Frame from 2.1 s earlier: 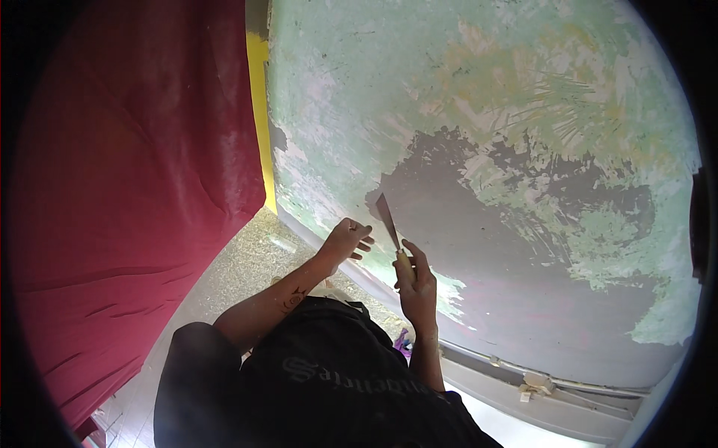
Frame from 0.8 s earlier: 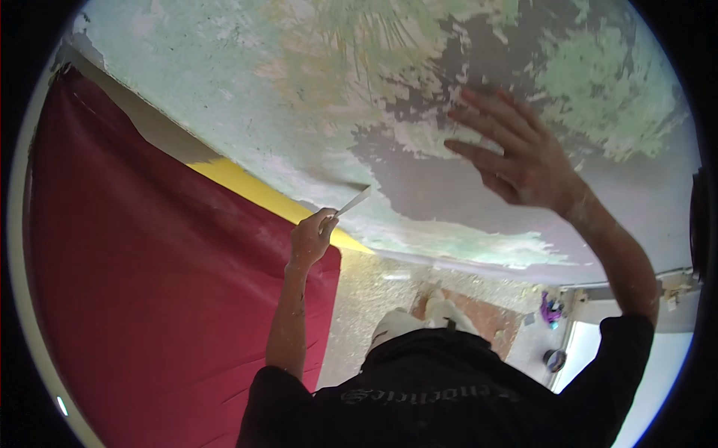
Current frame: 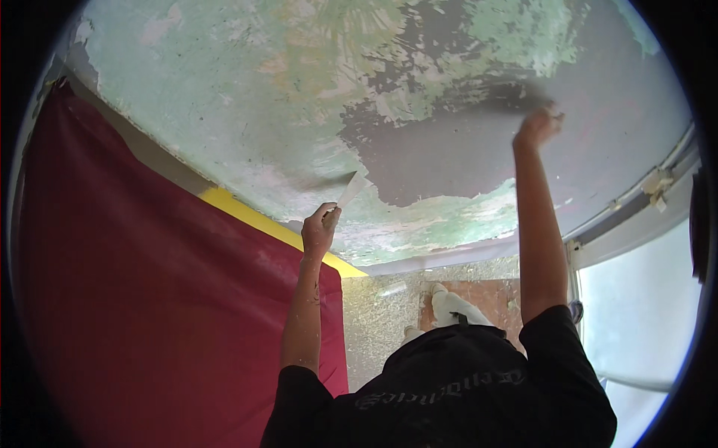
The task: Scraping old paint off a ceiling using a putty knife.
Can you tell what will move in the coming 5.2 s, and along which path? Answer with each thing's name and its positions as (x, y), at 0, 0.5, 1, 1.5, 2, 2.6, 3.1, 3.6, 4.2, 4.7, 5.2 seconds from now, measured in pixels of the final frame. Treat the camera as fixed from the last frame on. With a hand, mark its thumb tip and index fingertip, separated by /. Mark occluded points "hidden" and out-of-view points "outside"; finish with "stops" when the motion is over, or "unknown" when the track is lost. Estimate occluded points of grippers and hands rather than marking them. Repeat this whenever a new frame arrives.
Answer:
metal putty knife with wooden handle: (347, 196) (341, 201) (375, 188) (340, 197) (343, 192) (339, 199) (343, 203) (345, 199) (353, 206) (366, 205) (345, 203)
left hand: (339, 209)/(336, 206) (333, 212)/(328, 209) (360, 202)/(356, 197) (327, 209)/(322, 207) (336, 205)/(330, 201) (327, 212)/(323, 207) (335, 215)/(330, 214) (337, 214)/(333, 211) (354, 217)/(350, 212) (356, 220)/(352, 218) (338, 223)/(340, 219)
right hand: (539, 98)/(559, 95) (523, 99)/(540, 110) stops

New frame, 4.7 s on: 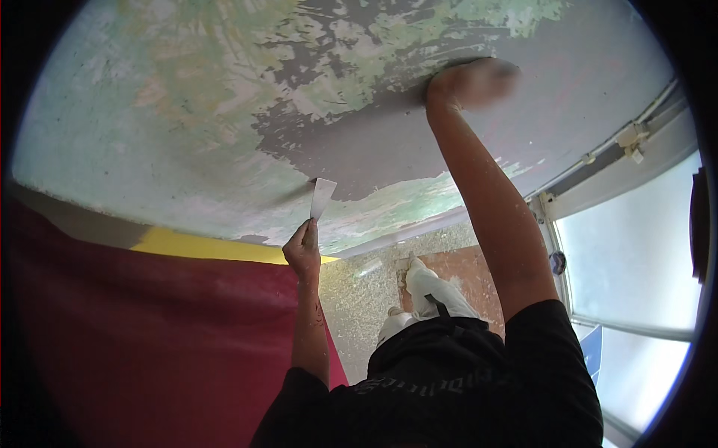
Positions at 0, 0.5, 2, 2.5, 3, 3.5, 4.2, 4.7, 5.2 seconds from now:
metal putty knife with wooden handle: (320, 203) (293, 210) (379, 258) (402, 211) (405, 198) (410, 190) (402, 176) stops
left hand: (311, 223)/(308, 220) (290, 235)/(292, 228) (378, 281)/(383, 275) (404, 226)/(414, 221) (408, 211)/(418, 212) (415, 211)/(428, 206) (412, 191)/(418, 182) stops
right hand: (495, 60)/(517, 72) (492, 60)/(515, 72) (380, 254)/(370, 262) (399, 213)/(395, 225) (407, 204)/(401, 215) (409, 201)/(408, 202) (400, 186)/(405, 194) stops

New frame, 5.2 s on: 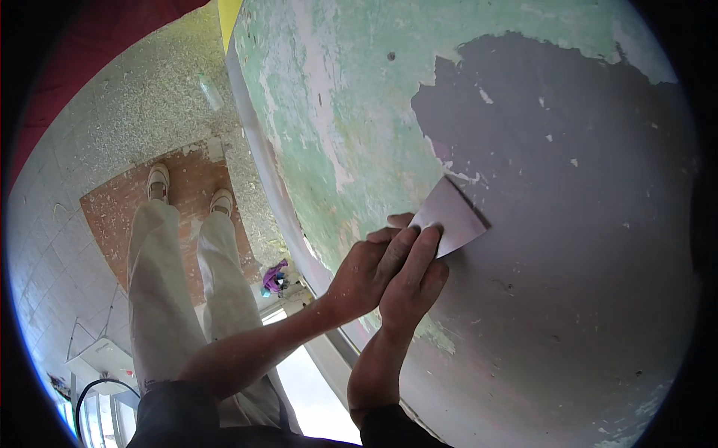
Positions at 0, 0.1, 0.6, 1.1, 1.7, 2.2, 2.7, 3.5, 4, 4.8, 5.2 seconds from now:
metal putty knife with wooden handle: (441, 223) (430, 218) (443, 208) (428, 207) (445, 218) (438, 207) (431, 200) (433, 194) (451, 215) (463, 144) (448, 216)
left hand: (406, 242)/(411, 237) (402, 238)/(410, 235) (407, 225)/(418, 226) (400, 218)/(414, 247) (423, 236)/(424, 253) (416, 226)/(416, 242) (402, 215)/(403, 269) (407, 182)/(432, 226) (431, 196)/(434, 252) (437, 126)/(445, 197) (424, 212)/(439, 268)
right hand: (429, 226)/(390, 226) (425, 223)/(387, 226) (431, 206)/(399, 213) (429, 243)/(402, 211) (459, 248)/(418, 227) (452, 236)/(406, 211) (441, 230)/(385, 210) (401, 278)/(410, 241) (404, 285)/(416, 260) (422, 243)/(416, 223) (421, 288)/(412, 262)

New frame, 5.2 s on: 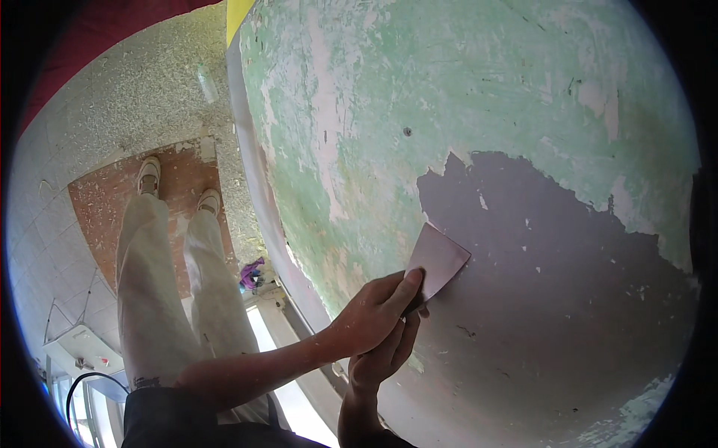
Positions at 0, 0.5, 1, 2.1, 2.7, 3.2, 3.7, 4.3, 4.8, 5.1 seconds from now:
metal putty knife with wooden handle: (432, 265) (424, 268) (420, 262) (418, 254) (416, 252) (428, 251) (422, 255) (416, 253) stops
left hand: (414, 266)/(420, 307) (410, 278)/(402, 309) (404, 269)/(391, 300) (410, 257)/(387, 285) (414, 258)/(389, 291) (417, 256)/(388, 292) (412, 257)/(376, 286) (407, 257)/(373, 283) (408, 251)/(372, 284) (406, 251)/(366, 282)
right hand: (403, 321)/(397, 297) (391, 318)/(401, 287) (365, 307)/(395, 283) (372, 298)/(398, 270) (383, 296)/(391, 270) (387, 298)/(396, 270) (353, 290)/(395, 269) (345, 278)/(392, 263) (361, 289)/(384, 264) (353, 282)/(381, 260)

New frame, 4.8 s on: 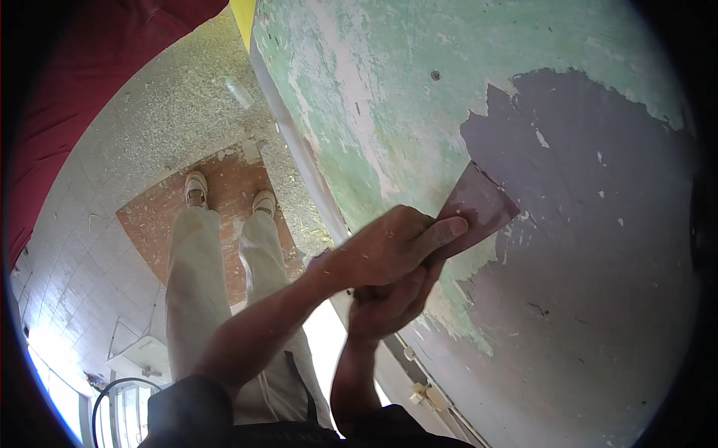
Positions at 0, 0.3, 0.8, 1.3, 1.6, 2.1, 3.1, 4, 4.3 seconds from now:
metal putty knife with wooden handle: (468, 216) (467, 217) (469, 216) (468, 214) (473, 216) (471, 215) (480, 221) (424, 171) (431, 202)
left hand: (460, 220)/(425, 263) (457, 221)/(419, 262) (459, 222)/(436, 246) (464, 219)/(428, 260) (470, 219)/(433, 264) (461, 216)/(426, 259) (479, 228)/(453, 274) (411, 168)/(420, 222) (406, 177)/(424, 204)
right hand: (411, 271)/(435, 240) (401, 264)/(431, 234) (393, 257)/(427, 236) (390, 257)/(426, 240) (402, 257)/(431, 239) (373, 252)/(420, 241) (455, 278)/(456, 244) (401, 247)/(410, 202) (413, 270)/(422, 225)

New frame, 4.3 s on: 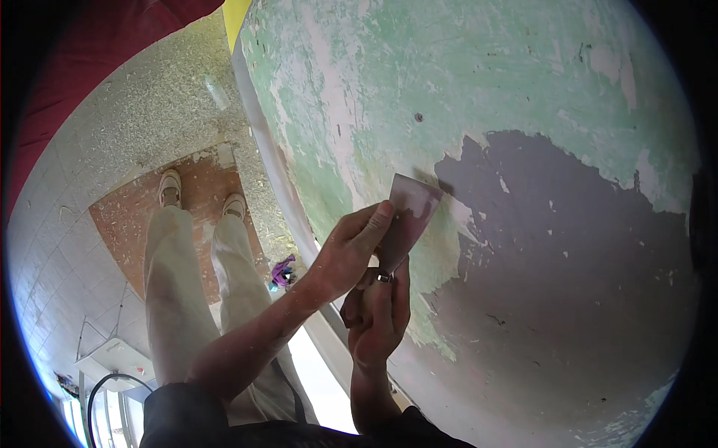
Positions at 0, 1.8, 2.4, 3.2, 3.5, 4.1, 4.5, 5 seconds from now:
metal putty knife with wooden handle: (404, 224) (433, 218) (431, 217) (430, 209) (430, 206) (431, 206) (428, 196) (427, 189)
left hand: (384, 202)/(397, 225) (419, 206)/(410, 207) (418, 202)/(409, 208) (414, 201)/(405, 195) (417, 195)/(406, 190) (420, 196)/(409, 197) (422, 185)/(398, 190) (419, 181)/(406, 179)
right hand: (385, 283)/(395, 244) (362, 251)/(369, 236) (368, 253)/(376, 237) (353, 232)/(362, 213) (340, 228)/(351, 208) (361, 239)/(371, 216) (356, 243)/(368, 220) (351, 222)/(365, 205)

